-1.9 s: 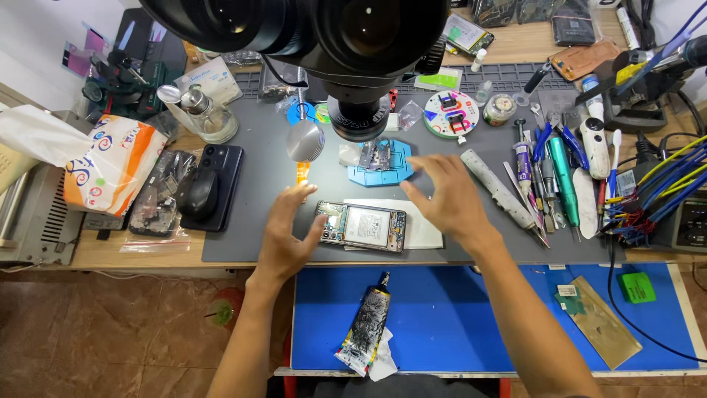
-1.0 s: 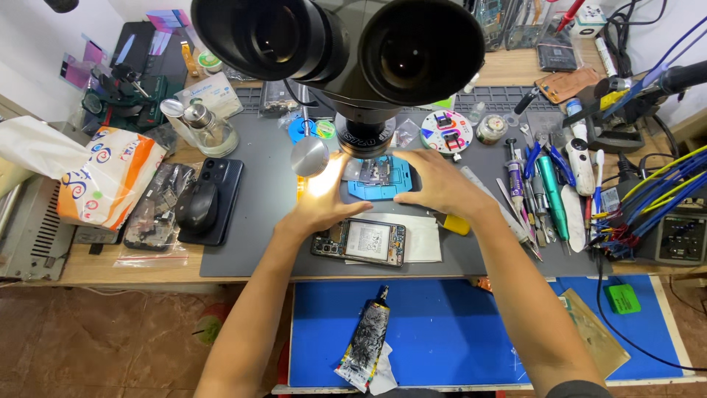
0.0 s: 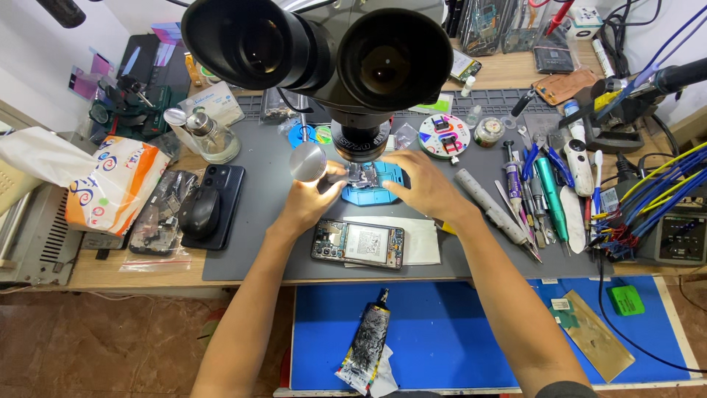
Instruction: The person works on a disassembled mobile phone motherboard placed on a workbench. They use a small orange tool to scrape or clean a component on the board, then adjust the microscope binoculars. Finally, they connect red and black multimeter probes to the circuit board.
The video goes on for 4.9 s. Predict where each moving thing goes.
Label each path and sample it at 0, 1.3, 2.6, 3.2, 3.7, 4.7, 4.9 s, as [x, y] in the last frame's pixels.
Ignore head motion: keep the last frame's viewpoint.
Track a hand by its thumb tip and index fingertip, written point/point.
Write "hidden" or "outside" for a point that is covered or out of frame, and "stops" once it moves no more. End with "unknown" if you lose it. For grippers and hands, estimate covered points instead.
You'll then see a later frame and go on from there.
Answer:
blue board holder with motherboard: [371, 181] [370, 184] [358, 183] [353, 183] [353, 183] [305, 188] [293, 186]
orange flex cable: [303, 197] [303, 197] [303, 197] [303, 197] [291, 206] [291, 211] [308, 211]
left hand: [344, 181]/[345, 170] [359, 193]/[354, 158] [357, 210]/[347, 157] [308, 223]/[288, 216] [281, 219]/[276, 215] [290, 218]/[297, 204] [304, 221]/[306, 207]
right hand: [385, 185]/[381, 160] [373, 209]/[379, 165] [377, 202]/[378, 159] [372, 202]/[372, 166] [372, 205]/[372, 165] [326, 203]/[328, 168] [362, 236]/[367, 196]

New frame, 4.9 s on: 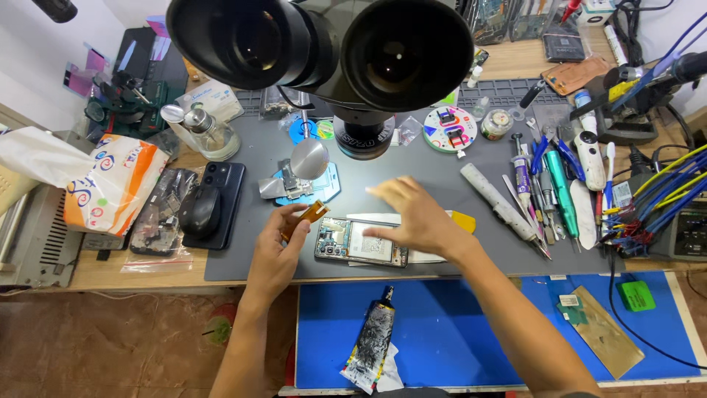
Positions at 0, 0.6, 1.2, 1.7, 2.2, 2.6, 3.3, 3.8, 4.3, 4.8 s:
orange flex cable: [307, 216] [348, 193] [350, 189] [359, 188] [353, 190] stops
left hand: [305, 221]/[307, 206] [358, 201]/[358, 183] [360, 193]/[356, 182] [361, 194]/[358, 183] [356, 196]/[353, 184] [355, 198]/[351, 185] [354, 199]/[351, 189] [354, 199]/[352, 191] [352, 199]/[348, 188] [351, 199]/[346, 189]
right hand: [364, 235]/[369, 195] [392, 218]/[392, 201] [381, 191]/[381, 187] [382, 188]/[384, 186] [379, 191]/[375, 185] [378, 193]/[374, 181] [378, 196]/[366, 176] [378, 196]/[366, 179] stops

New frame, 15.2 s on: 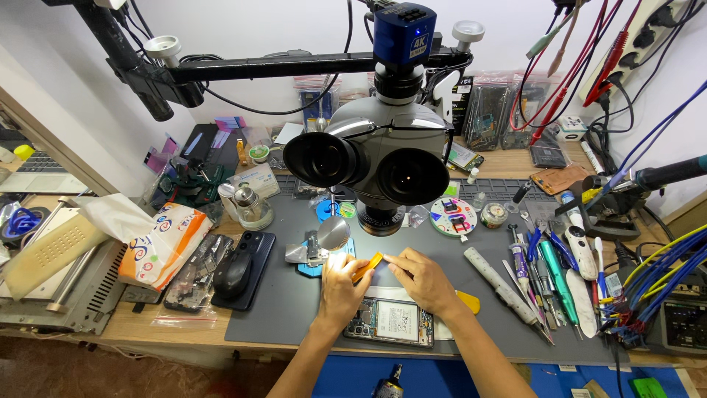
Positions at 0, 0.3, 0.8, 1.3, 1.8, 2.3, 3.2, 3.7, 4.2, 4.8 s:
orange flex cable: [369, 265] [369, 265] [369, 265] [369, 265] [369, 265] [369, 266] [370, 266] [369, 267] [366, 263] [307, 289]
left hand: [371, 271]/[369, 266] [372, 273]/[367, 267] [370, 273]/[367, 264] [369, 272]/[367, 263] [369, 273]/[367, 264] [371, 274]/[365, 264] [372, 275]/[366, 266] [372, 275]/[366, 267] [367, 269]/[363, 263] [297, 296]/[300, 274]
right hand: [392, 267]/[384, 260] [391, 266]/[384, 259] [391, 267]/[383, 259] [390, 266]/[383, 260] [390, 267]/[384, 262] [390, 269]/[383, 261] [391, 269]/[384, 261] [391, 268]/[383, 260] [390, 268]/[385, 260] [423, 243]/[415, 235]

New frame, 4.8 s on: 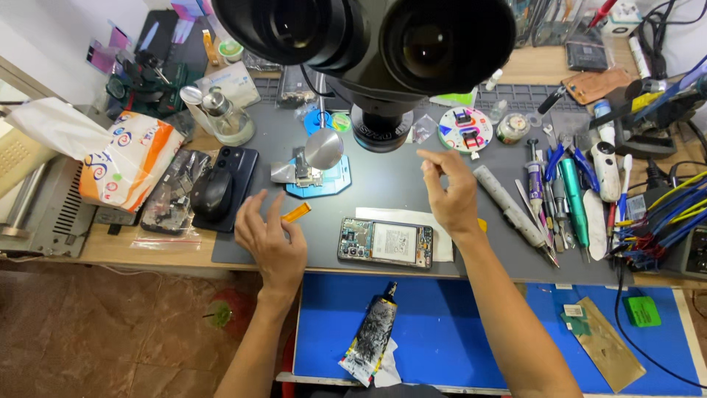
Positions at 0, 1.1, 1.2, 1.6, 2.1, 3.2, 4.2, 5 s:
disassembled phone: [386, 243] [373, 200] [373, 199] [375, 199] [373, 200] [379, 200] [379, 202] [371, 198]
white folded tissue: [414, 220] [399, 234] [400, 229] [413, 206] [416, 200] [411, 209] stops
binocular microscope head: [381, 50] [381, 50] [381, 50] [381, 50] [381, 50] [381, 50] [387, 15] [390, 30]
left hand: [283, 220]/[284, 197] [381, 220]/[361, 188] [379, 220]/[359, 190] [381, 220]/[363, 196] [380, 221]/[364, 197] [385, 224]/[367, 201] [388, 225]/[364, 192] [385, 220]/[352, 191]
right hand: [427, 162]/[419, 152] [416, 216]/[425, 214] [420, 204]/[423, 197] [427, 188]/[433, 185] [421, 179]/[426, 179] [409, 164]/[402, 162] [464, 20]/[466, 55] [434, 67]/[448, 22]

